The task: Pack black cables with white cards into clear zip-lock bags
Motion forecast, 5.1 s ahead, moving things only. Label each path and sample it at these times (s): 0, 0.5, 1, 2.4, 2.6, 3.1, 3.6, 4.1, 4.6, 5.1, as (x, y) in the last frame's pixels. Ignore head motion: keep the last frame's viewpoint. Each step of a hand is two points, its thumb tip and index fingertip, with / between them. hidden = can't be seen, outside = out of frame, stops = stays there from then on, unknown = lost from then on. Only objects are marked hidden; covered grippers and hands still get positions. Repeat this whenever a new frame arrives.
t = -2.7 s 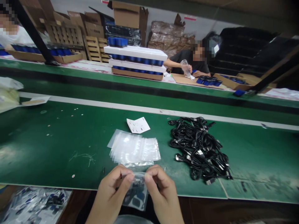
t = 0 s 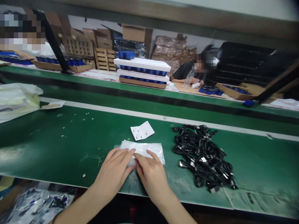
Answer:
clear zip-lock bag: (138, 156) (132, 175) (131, 172) (132, 166) (131, 167) (131, 161) (130, 160) (131, 161) (130, 161) (118, 147)
folded white card: (143, 131) (143, 131) (143, 131) (143, 131) (143, 131) (138, 130) (140, 133) (141, 133) (139, 133) (128, 167)
left hand: (132, 161)/(137, 154) (124, 176)/(132, 180) (131, 190)/(136, 178) (134, 174)/(130, 188) (130, 175)/(126, 191) (123, 168)/(120, 181) (124, 167)/(123, 179) (125, 169)/(124, 179) (126, 169)/(124, 179) (115, 153)/(120, 155)
right hand: (140, 160)/(132, 157) (145, 168)/(150, 165) (132, 182)/(144, 173) (140, 179)/(135, 185) (141, 174)/(138, 184) (140, 141)/(141, 125) (142, 134)/(145, 133) (136, 124)/(140, 131) (134, 131)/(138, 132) (134, 172)/(127, 169)

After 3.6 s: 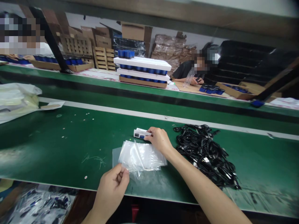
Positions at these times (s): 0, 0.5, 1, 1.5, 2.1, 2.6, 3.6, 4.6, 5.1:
clear zip-lock bag: (133, 161) (133, 163) (132, 162) (120, 148) (112, 140) (124, 153) (133, 166) (128, 158) (130, 156)
folded white card: (142, 134) (142, 134) (140, 134) (131, 169) (128, 180) (134, 191) (133, 166) (128, 157) (131, 155)
left hand: (127, 169)/(126, 181) (128, 170)/(127, 181) (128, 171)/(127, 181) (118, 155)/(122, 157) (111, 159)/(113, 161) (121, 161)/(124, 168) (134, 178)/(138, 183) (140, 169)/(139, 176) (142, 169)/(140, 177)
right hand: (144, 135)/(146, 134) (138, 125)/(142, 132) (136, 131)/(140, 133) (138, 174)/(130, 171) (122, 189)/(125, 180) (146, 190)/(139, 184) (148, 179)/(145, 176) (225, 181)/(223, 173) (197, 169)/(206, 162)

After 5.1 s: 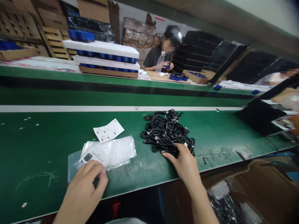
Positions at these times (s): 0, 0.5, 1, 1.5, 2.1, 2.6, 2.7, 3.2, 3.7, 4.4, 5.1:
clear zip-lock bag: (92, 160) (91, 161) (89, 162) (84, 165) (88, 164) (89, 168) (94, 169) (98, 177) (94, 201) (94, 204) (100, 208)
folded white card: (92, 159) (92, 160) (89, 161) (85, 164) (88, 162) (89, 166) (94, 166) (97, 176) (93, 202) (92, 209) (100, 213)
coiled black USB cable: hidden hidden (175, 133) (116, 173) (110, 180) (102, 185) (100, 178) (99, 178) (97, 197) (96, 203) (102, 205)
left hand: (105, 171)/(103, 180) (103, 171)/(103, 180) (102, 170)/(100, 181) (98, 167)/(98, 179) (92, 175)/(98, 176) (90, 188)/(97, 191) (92, 192)/(99, 194) (101, 192)/(100, 190) (105, 195)/(99, 207) (88, 184)/(95, 185) (88, 190)/(90, 198)
right hand: (164, 152)/(171, 144) (166, 146)/(166, 138) (168, 135)/(173, 126) (119, 176)/(126, 168) (112, 173)/(124, 179) (104, 183)/(108, 184) (107, 184)/(106, 187) (104, 182)/(101, 192) (109, 205)/(110, 202) (111, 188)/(110, 189) (118, 181)/(117, 192)

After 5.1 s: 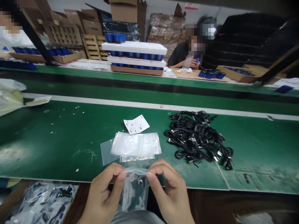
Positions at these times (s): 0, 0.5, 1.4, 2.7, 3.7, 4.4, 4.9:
clear zip-lock bag: (135, 190) (136, 185) (140, 192) (131, 191) hidden (38, 218) (38, 218)
folded white card: (135, 194) (136, 187) (140, 195) (131, 194) hidden (38, 218) (38, 218)
clear zip-lock bag: (109, 152) (109, 152) (109, 152) (109, 152) (109, 152) (116, 174) (121, 172)
left hand: (124, 172)/(125, 179) (129, 171)/(132, 173) (135, 178)/(141, 180) (128, 170)/(135, 176) (61, 199)/(72, 189) (112, 170)/(118, 166) (124, 184)/(124, 174)
right hand: (150, 171)/(149, 181) (149, 169)/(148, 178) (147, 178)/(140, 183) (139, 176)/(144, 188) (124, 157)/(119, 158) (128, 175)/(139, 160) (123, 180)/(128, 172)

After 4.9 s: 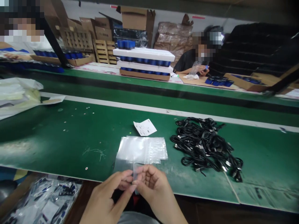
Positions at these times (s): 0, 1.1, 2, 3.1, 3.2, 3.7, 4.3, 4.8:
clear zip-lock bag: (128, 173) (123, 166) (111, 152) (112, 146) (117, 148) (115, 153) (126, 161) (131, 166)
folded white card: (145, 128) (145, 128) (131, 162) (142, 183) (136, 190) (137, 175) (131, 166) (130, 164)
left hand: (132, 185)/(132, 175) (135, 173)/(131, 190) (114, 153)/(116, 160) (115, 156)/(115, 168) (119, 160)/(117, 174) (126, 167)/(125, 183) (133, 176)/(135, 182) (141, 180)/(140, 184)
right hand: (132, 181)/(136, 173) (141, 176)/(135, 184) (142, 170)/(138, 173) (142, 182)/(138, 184) (143, 186)/(138, 185) (145, 180)/(137, 178) (146, 178)/(139, 176) (152, 173)/(149, 163)

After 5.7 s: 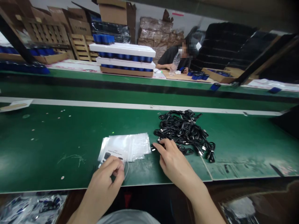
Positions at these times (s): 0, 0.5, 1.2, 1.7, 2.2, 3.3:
clear zip-lock bag: (114, 162) (113, 159) (110, 156) (114, 157) (117, 185) (130, 191)
folded white card: (113, 159) (112, 157) (110, 154) (113, 155) (116, 185) (130, 194)
coiled black USB cable: (157, 147) (149, 161) (132, 173) (120, 168) (119, 183) (130, 191)
left hand: (123, 166)/(122, 177) (123, 165)/(122, 176) (117, 167)/(121, 171) (116, 176)/(121, 181) (129, 188)/(124, 167) (117, 179)/(119, 187)
right hand: (164, 152)/(153, 143) (150, 163)/(153, 149) (135, 174)/(142, 182) (131, 176)/(120, 170) (124, 180)/(122, 188) (140, 168)/(140, 178)

